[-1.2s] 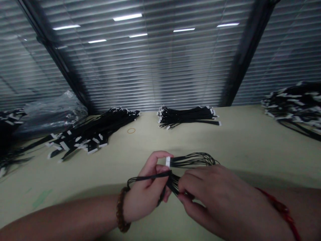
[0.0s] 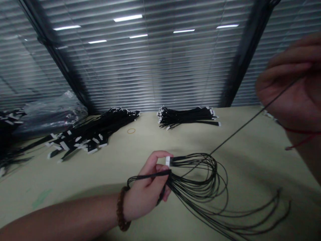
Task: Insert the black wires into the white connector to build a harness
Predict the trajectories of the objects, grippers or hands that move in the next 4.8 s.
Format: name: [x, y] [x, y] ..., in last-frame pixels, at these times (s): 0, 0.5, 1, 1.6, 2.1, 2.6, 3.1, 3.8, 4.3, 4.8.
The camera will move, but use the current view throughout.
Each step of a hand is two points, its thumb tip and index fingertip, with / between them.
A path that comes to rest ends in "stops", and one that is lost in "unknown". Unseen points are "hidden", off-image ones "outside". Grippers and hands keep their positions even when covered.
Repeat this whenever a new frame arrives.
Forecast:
black wire harness with white connector: [175, 178] [175, 182] [175, 183] [176, 188] [175, 181] [174, 178] [175, 182] [172, 176] [167, 168] [167, 167]
left hand: [169, 166]/[170, 160] [169, 170]/[170, 162] [168, 173]/[171, 164] [170, 180]/[175, 168] [171, 166]/[171, 162] [170, 166]/[169, 161] [171, 169]/[171, 163] [167, 164]/[167, 158] [162, 157]/[161, 152] [161, 154]/[160, 148]
right hand: [235, 109]/[230, 124] [187, 174]/[192, 179] [183, 174]/[188, 179] [184, 178]/[186, 186] [188, 168]/[192, 173] [188, 179]/[180, 175] [184, 172]/[184, 174] [205, 163]/[204, 162] unknown

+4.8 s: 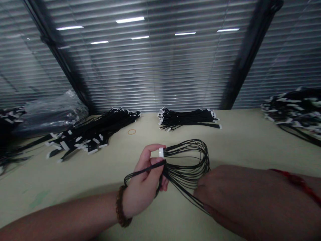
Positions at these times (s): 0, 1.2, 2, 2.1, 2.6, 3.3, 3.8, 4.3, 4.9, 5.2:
black wire harness with white connector: [170, 169] [171, 173] [173, 182] [173, 182] [173, 184] [177, 188] [175, 185] [175, 185] [176, 187] [174, 177]
left hand: [164, 156]/[163, 150] [166, 159]/[165, 153] [165, 174]/[168, 162] [165, 174]/[168, 163] [165, 176]/[170, 165] [170, 178]/[174, 167] [170, 175]/[172, 166] [170, 176]/[172, 165] [173, 176]/[174, 169] [171, 165]/[169, 159]

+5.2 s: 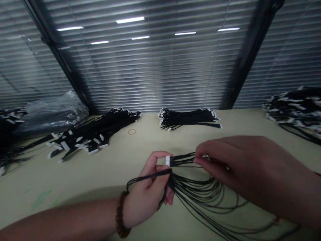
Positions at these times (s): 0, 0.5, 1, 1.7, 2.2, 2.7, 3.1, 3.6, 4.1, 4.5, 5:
black wire harness with white connector: [175, 178] [174, 176] [174, 177] [176, 181] [177, 180] [174, 178] [173, 183] [173, 184] [174, 185] [175, 185] [176, 187]
left hand: [171, 165]/[170, 159] [170, 161]/[167, 157] [171, 166]/[170, 159] [173, 172]/[172, 162] [172, 169]/[172, 161] [168, 166]/[168, 157] [163, 172]/[168, 161] [164, 175]/[168, 164] [165, 176]/[172, 164] [165, 177]/[172, 165] [166, 177]/[174, 167]
right hand: [200, 160]/[207, 164] [211, 204]/[229, 219] [186, 192]/[187, 201] [188, 194]/[189, 199] [231, 144]/[237, 167] [248, 101]/[235, 122] [208, 192]/[217, 204] [209, 195]/[219, 207] [209, 195]/[215, 210] [211, 194]/[219, 209] [208, 188]/[217, 202]

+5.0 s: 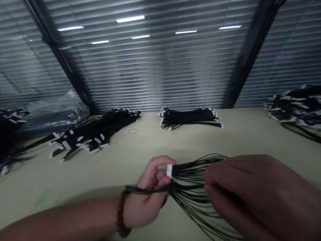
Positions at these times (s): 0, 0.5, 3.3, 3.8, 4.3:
black wire harness with white connector: [177, 186] [178, 185] [175, 176] [175, 185] [176, 189]
left hand: [167, 176]/[174, 166] [171, 175]/[177, 167] [171, 163]/[169, 156] [168, 176]/[171, 164] [168, 179]/[173, 168]
right hand: [209, 188]/[218, 202] [190, 176]/[189, 185] unknown

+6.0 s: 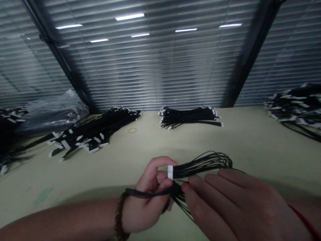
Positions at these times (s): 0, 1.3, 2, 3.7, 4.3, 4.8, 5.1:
black wire harness with white connector: [177, 189] [175, 176] [176, 180] [178, 183] [177, 187] [179, 190] [179, 191]
left hand: [169, 180]/[176, 167] [171, 164]/[170, 157] [172, 168]/[173, 159] [170, 174]/[173, 164] [171, 180]/[175, 166] [172, 184]/[176, 169] [172, 185]/[176, 171]
right hand: [206, 206]/[184, 196] [211, 166]/[215, 169] [185, 189]/[195, 202] unknown

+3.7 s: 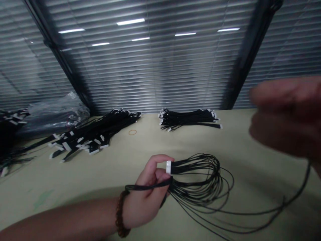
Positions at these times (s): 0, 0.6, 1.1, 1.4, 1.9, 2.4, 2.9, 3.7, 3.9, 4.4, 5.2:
black wire harness with white connector: [176, 183] [176, 187] [177, 190] [177, 191] [179, 194] [173, 175] [173, 176] [173, 176] [172, 176] [174, 185] [172, 188]
left hand: [169, 175]/[171, 165] [169, 180]/[174, 167] [170, 184]/[174, 170] [170, 185]/[175, 171] [173, 187]/[177, 176] [169, 161]/[168, 156] [168, 163]/[167, 156] [169, 161]/[167, 156] [170, 163]/[167, 157] [166, 176]/[170, 163] [162, 179]/[169, 167]

